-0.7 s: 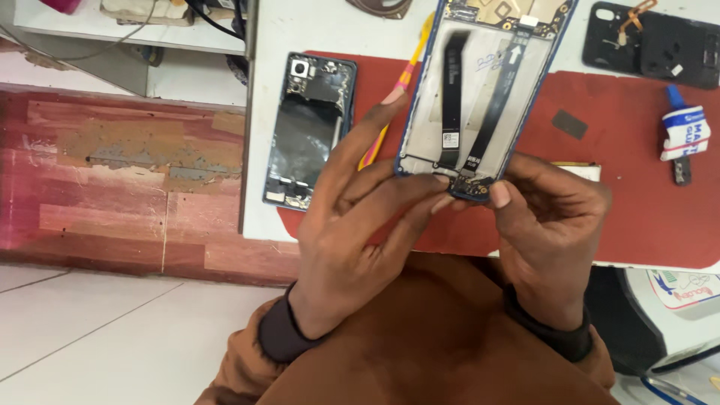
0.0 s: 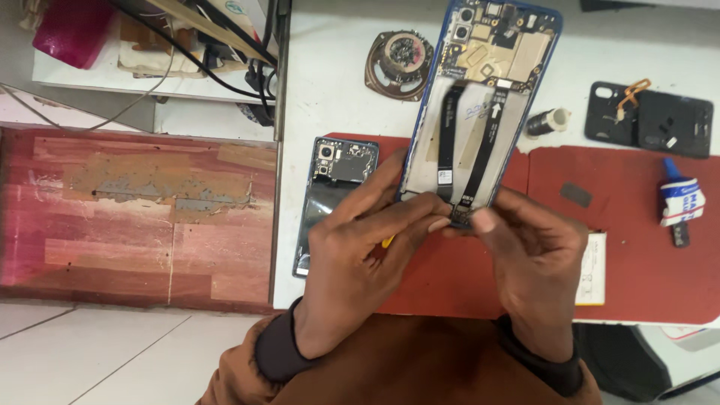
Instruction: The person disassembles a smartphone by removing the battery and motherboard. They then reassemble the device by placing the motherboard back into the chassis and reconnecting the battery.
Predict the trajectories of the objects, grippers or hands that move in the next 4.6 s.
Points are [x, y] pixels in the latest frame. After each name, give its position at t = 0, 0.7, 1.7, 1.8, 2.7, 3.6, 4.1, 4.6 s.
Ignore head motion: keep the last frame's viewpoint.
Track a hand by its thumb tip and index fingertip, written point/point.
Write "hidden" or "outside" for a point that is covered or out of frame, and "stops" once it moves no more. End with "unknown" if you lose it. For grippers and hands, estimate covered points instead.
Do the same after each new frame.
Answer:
blue open smartphone chassis: [478, 113] [464, 120] [449, 145] [456, 139] [484, 143] [475, 155] [487, 180] [484, 182]
silver phone battery with green tab: [587, 269] hidden hidden hidden hidden [576, 273] [553, 178] [491, 214]
left hand: [433, 216]/[436, 192] [455, 212]/[406, 106] [463, 188]/[429, 158] [479, 189]/[448, 148] [492, 237]/[479, 204] [473, 249]/[496, 219] [492, 283]/[519, 226] [484, 271]/[440, 120]
right hand: [481, 212]/[471, 186] [472, 215]/[460, 188] [473, 224]/[469, 198] [476, 220]/[474, 192] [491, 223]/[490, 195] [567, 281]/[594, 241] [562, 164]/[584, 127] [523, 191]/[509, 149]

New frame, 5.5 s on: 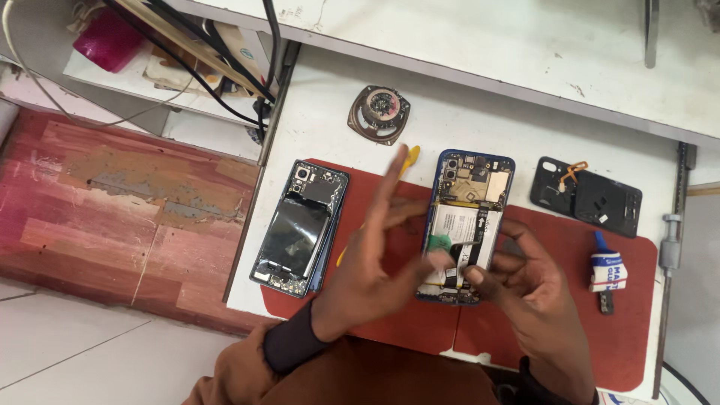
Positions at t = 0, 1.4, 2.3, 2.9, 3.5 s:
blue open smartphone chassis: [466, 225] [440, 228] [434, 228] [445, 221] [564, 146]
silver phone battery with green tab: [460, 240] [435, 250] [429, 250] [439, 242] [557, 161]
left hand: [446, 262]/[392, 154] [396, 200]/[417, 181] [385, 207]/[395, 189] [393, 224]/[411, 201] [407, 242]/[444, 209]
right hand: [472, 272]/[480, 223] [451, 259]/[453, 220] [446, 261]/[451, 219] [453, 257]/[462, 217] [594, 177]/[580, 139]

